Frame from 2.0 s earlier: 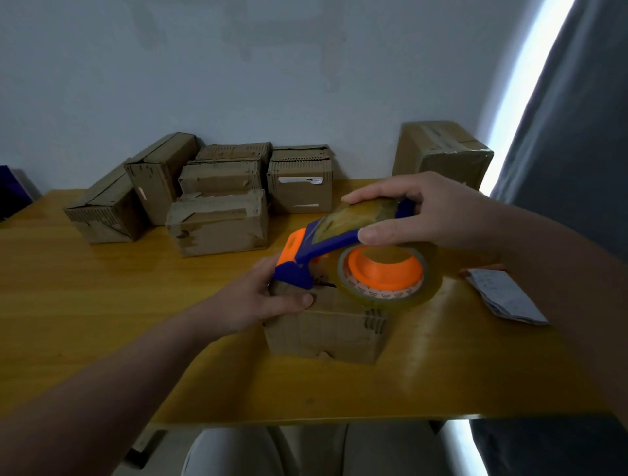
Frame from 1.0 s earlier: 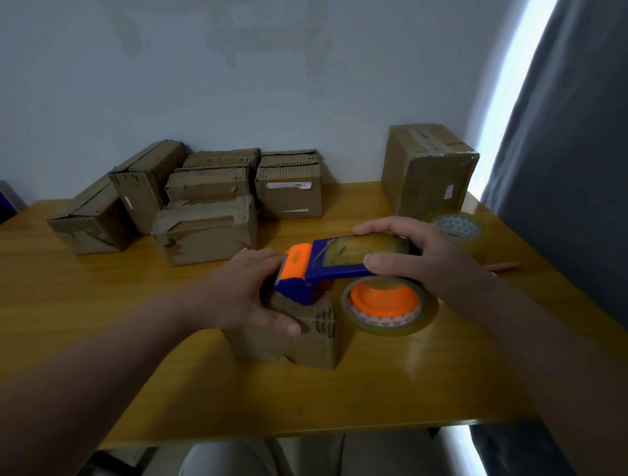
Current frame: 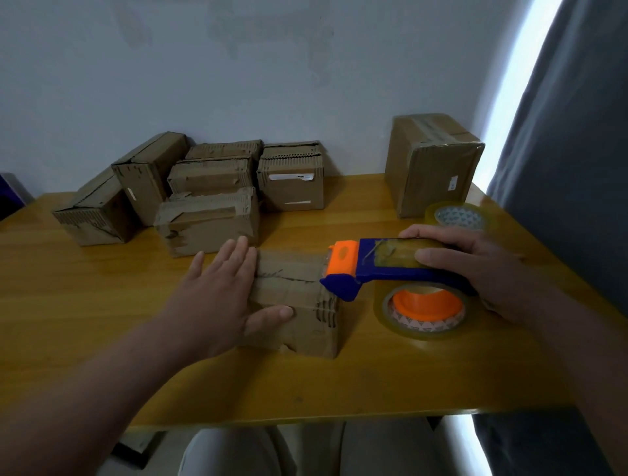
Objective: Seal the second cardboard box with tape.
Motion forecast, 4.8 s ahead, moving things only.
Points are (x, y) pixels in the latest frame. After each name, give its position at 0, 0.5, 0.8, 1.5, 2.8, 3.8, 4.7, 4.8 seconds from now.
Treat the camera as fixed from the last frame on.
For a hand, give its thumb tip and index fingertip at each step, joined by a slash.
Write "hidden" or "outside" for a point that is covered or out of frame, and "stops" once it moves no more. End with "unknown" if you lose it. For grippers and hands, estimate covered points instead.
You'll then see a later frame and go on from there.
blue and orange tape dispenser with tape roll: (402, 280) (402, 285) (398, 284) (403, 290) (407, 307) (398, 308) (381, 327) (395, 318)
left hand: (287, 311)/(257, 239) (339, 325)/(304, 248) (323, 344)/(301, 253) (340, 319)/(326, 251) (324, 312)/(324, 251) (320, 295)/(326, 250) (326, 283)/(330, 249) (325, 286)/(330, 250)
right hand: (407, 258)/(395, 234) (418, 260)/(398, 236) (414, 255)/(393, 234) (417, 263)/(395, 236) (395, 259)/(396, 270) (382, 264)/(383, 270) (377, 278)/(385, 290) (382, 270)/(390, 281)

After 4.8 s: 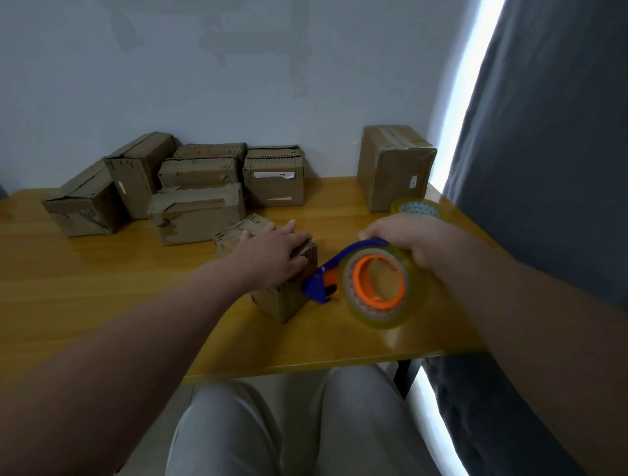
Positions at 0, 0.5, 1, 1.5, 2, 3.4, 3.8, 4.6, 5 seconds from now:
small cardboard box: (267, 267) (266, 259) (271, 251) (275, 248) stops
blue and orange tape dispenser with tape roll: (365, 279) (361, 256) (363, 258) (357, 213) (330, 218) (348, 250) (343, 252) (351, 253) (373, 259)
left hand: (308, 256)/(312, 230) (305, 258)/(290, 216) (283, 274)/(293, 218) (282, 200)/(281, 189) (269, 217)/(274, 224) (241, 262)/(242, 277) (259, 273)/(237, 227) (272, 263)/(290, 222) (274, 261)/(290, 223)
right hand: (354, 241)/(361, 250) (344, 254)/(358, 229) (371, 256)/(372, 239) (366, 231)/(369, 181) (339, 237)/(330, 177) (369, 267)/(337, 215) (360, 273)/(335, 215) (365, 276)/(344, 217) (394, 275)/(362, 220)

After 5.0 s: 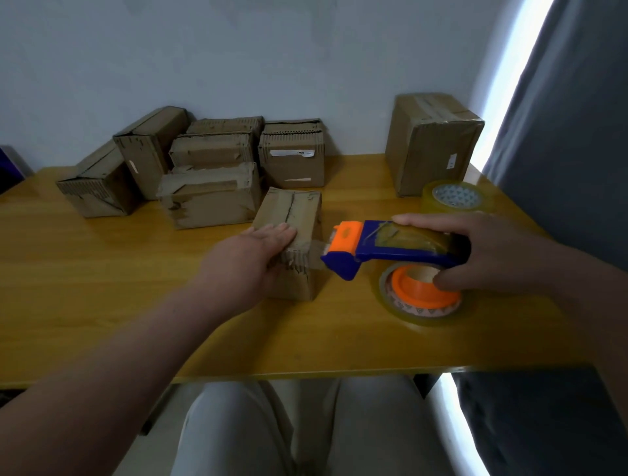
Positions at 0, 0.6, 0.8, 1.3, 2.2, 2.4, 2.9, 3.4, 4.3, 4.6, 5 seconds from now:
small cardboard box: (287, 244) (287, 245) (286, 246) (285, 247) (285, 273) (291, 276) (293, 276) (295, 274) (288, 240) (281, 232) (292, 261)
blue and orange tape dispenser with tape roll: (400, 263) (380, 273) (382, 279) (394, 255) (386, 256) stops
left hand: (285, 255)/(303, 212) (287, 254)/(304, 211) (285, 254)/(303, 211) (283, 255)/(301, 215) (307, 203)/(308, 173) (317, 228)/(324, 223) (305, 240)/(315, 241) (304, 237)/(320, 233) (278, 233)/(277, 186) (265, 247)/(272, 217) (274, 282)/(277, 255)
right hand: (425, 280)/(390, 213) (393, 275)/(356, 231) (398, 274)/(362, 249) (384, 244)/(389, 204) (332, 227)/(323, 216) (338, 228)/(329, 220) (322, 216)/(333, 232) (341, 188)/(349, 229) (307, 183)/(305, 189) (295, 196)/(293, 201) (275, 304)/(264, 246)

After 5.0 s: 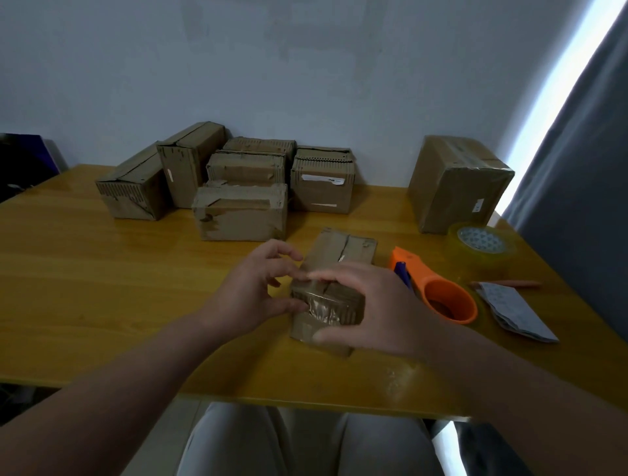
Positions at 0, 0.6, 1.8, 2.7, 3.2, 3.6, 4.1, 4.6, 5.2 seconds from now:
small cardboard box: (334, 292) (333, 290) (333, 286) (334, 288) (332, 287) (322, 290) (335, 283) (318, 263) (315, 263)
blue and orange tape dispenser with tape roll: (434, 292) (434, 292) (434, 292) (434, 292) (437, 301) (432, 283) (428, 283) (419, 246) (393, 254)
left hand: (306, 307)/(314, 282) (309, 316)/(314, 263) (298, 341)/(315, 257) (329, 305)/(320, 258) (362, 282)/(336, 237) (306, 267)/(356, 242) (369, 288)/(370, 252) (328, 245)/(334, 221) (307, 242)/(312, 244)
right hand: (311, 332)/(303, 272) (326, 368)/(300, 272) (321, 350)/(295, 287) (349, 332)/(331, 275) (420, 303)/(418, 258) (431, 262)/(426, 243) (416, 287)/(433, 257) (416, 256)/(429, 211) (393, 273)/(392, 204)

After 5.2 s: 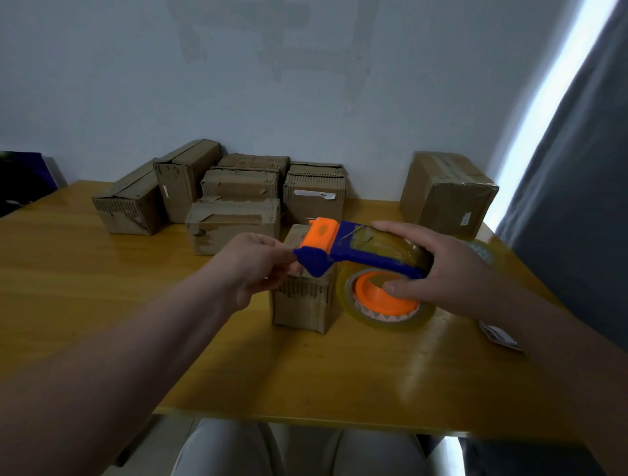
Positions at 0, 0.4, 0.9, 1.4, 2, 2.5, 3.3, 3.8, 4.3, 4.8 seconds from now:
small cardboard box: (305, 278) (305, 278) (305, 278) (305, 278) (296, 276) (295, 276) (296, 276) (296, 276) (289, 272) (286, 320)
blue and orange tape dispenser with tape roll: (369, 270) (402, 288) (392, 293) (391, 297) (372, 306) (387, 308) (380, 320) (392, 328) (421, 290) (412, 314)
left hand: (294, 257)/(298, 259) (261, 259)/(253, 273) (260, 268)/(256, 283) (265, 281)/(261, 291) (292, 307)/(304, 244) (293, 308)/(318, 253) (285, 288)/(316, 250) (280, 289)/(312, 251) (282, 251)/(300, 236) (315, 246)/(329, 224)
right hand: (376, 287)/(372, 221) (416, 295)/(389, 242) (404, 304)/(376, 250) (402, 312)/(377, 255) (378, 317)/(366, 257) (394, 327)/(384, 260) (376, 317)/(355, 279) (383, 311)/(376, 301) (409, 280)/(407, 242) (379, 297)/(376, 263)

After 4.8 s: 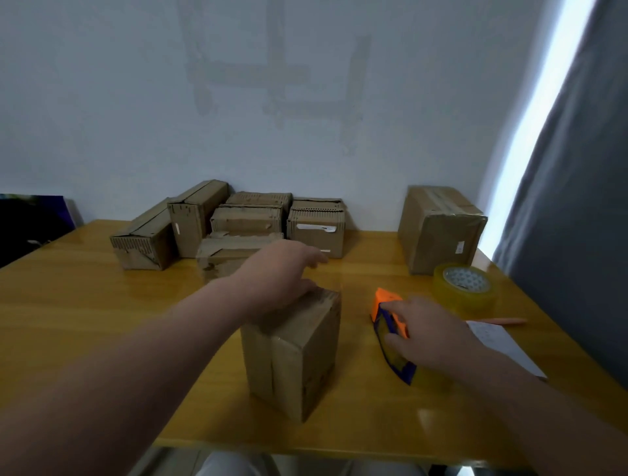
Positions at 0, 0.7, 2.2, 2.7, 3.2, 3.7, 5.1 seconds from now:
small cardboard box: (291, 348) (295, 347) (298, 348) (308, 326) (311, 336) (313, 336) (316, 334)
left hand: (317, 277)/(329, 256) (322, 326)/(323, 313) (297, 297)/(285, 267) (294, 306)/(309, 266) (285, 348)/(296, 311) (293, 337)/(292, 337) (284, 381)/(299, 308)
right hand: (379, 325)/(375, 291) (345, 324)/(328, 298) (323, 277)/(322, 283) (321, 261)/(319, 269) (294, 339)/(293, 326) (315, 396)/(295, 298) (319, 400)/(284, 330)

